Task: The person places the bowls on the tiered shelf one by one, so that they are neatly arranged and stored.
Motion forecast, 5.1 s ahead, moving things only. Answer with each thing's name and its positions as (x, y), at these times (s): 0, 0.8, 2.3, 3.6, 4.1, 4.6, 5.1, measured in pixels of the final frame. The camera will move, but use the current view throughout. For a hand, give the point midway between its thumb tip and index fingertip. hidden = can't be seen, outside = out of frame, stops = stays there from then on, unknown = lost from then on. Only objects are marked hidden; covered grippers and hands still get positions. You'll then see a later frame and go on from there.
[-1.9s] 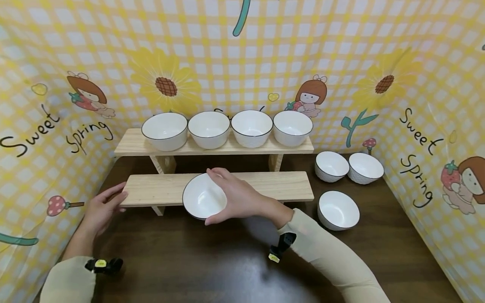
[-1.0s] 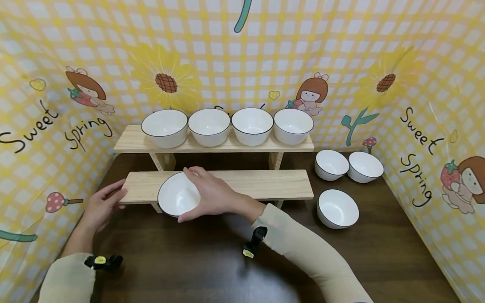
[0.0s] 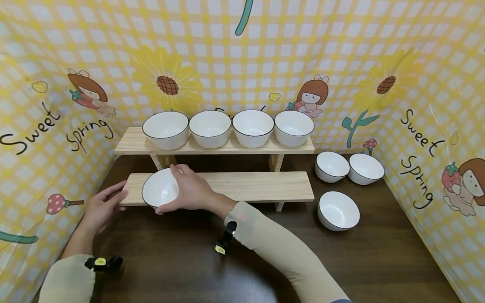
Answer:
white bowl with dark rim: (162, 189) (153, 184) stops
right hand: (158, 185) (149, 180) (151, 180) (192, 205) (217, 210) (248, 204) (279, 203)

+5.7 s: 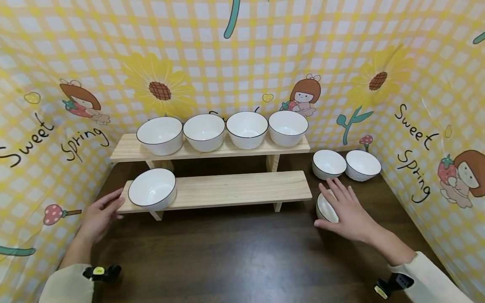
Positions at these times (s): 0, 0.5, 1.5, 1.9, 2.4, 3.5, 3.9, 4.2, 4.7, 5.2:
white bowl with dark rim: (327, 209) (327, 209) (333, 207) (333, 208) (333, 208) (330, 206) (325, 207) (319, 208) (309, 207) (294, 206)
right hand: (307, 202) (324, 205) (324, 206) (324, 205) (325, 205) (324, 205) (319, 205) (314, 205) (304, 205) (289, 203)

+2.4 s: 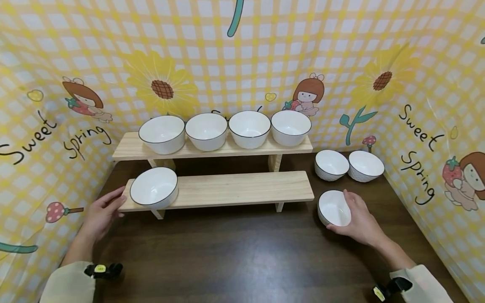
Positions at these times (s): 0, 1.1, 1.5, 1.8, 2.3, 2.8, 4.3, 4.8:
white bowl with dark rim: (336, 210) (334, 208) (330, 209) (324, 210) (314, 209) (298, 208) (244, 197) (231, 194)
right hand: (327, 206) (326, 205) (321, 205) (316, 205) (307, 205) (291, 204) (237, 194) (225, 191)

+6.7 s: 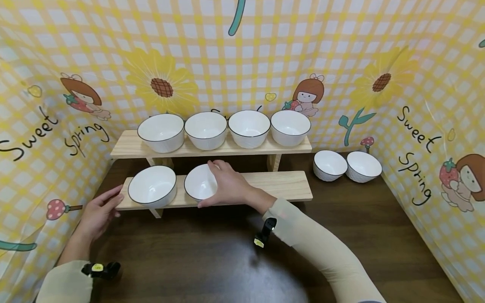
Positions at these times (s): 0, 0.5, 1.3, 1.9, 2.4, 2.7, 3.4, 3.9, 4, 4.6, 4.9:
right hand: (197, 181) (192, 181) (188, 183) (191, 183) (204, 191) (215, 197) (259, 200) (290, 198) (295, 197) (329, 185) (343, 175)

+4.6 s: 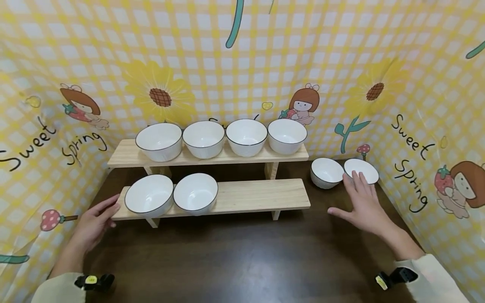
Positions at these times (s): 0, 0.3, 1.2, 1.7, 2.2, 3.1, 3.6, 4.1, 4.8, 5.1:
white bowl with dark rim: (361, 172) (361, 172) (361, 172) (359, 174) (358, 173) (361, 177) (365, 179) (361, 178) (345, 180) (333, 184)
right hand: (326, 191) (340, 182) (354, 167) (350, 166) (348, 171) (353, 176) (358, 179) (353, 178) (340, 179) (327, 183)

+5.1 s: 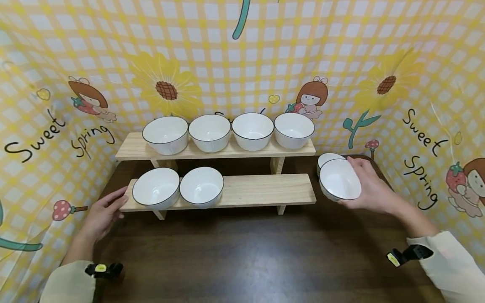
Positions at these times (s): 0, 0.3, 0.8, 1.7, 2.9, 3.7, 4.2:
white bowl with dark rim: (340, 180) (326, 182) (304, 185) (270, 187) (250, 183) stops
right hand: (334, 179) (319, 181) (298, 183) (264, 185) (244, 180) stops

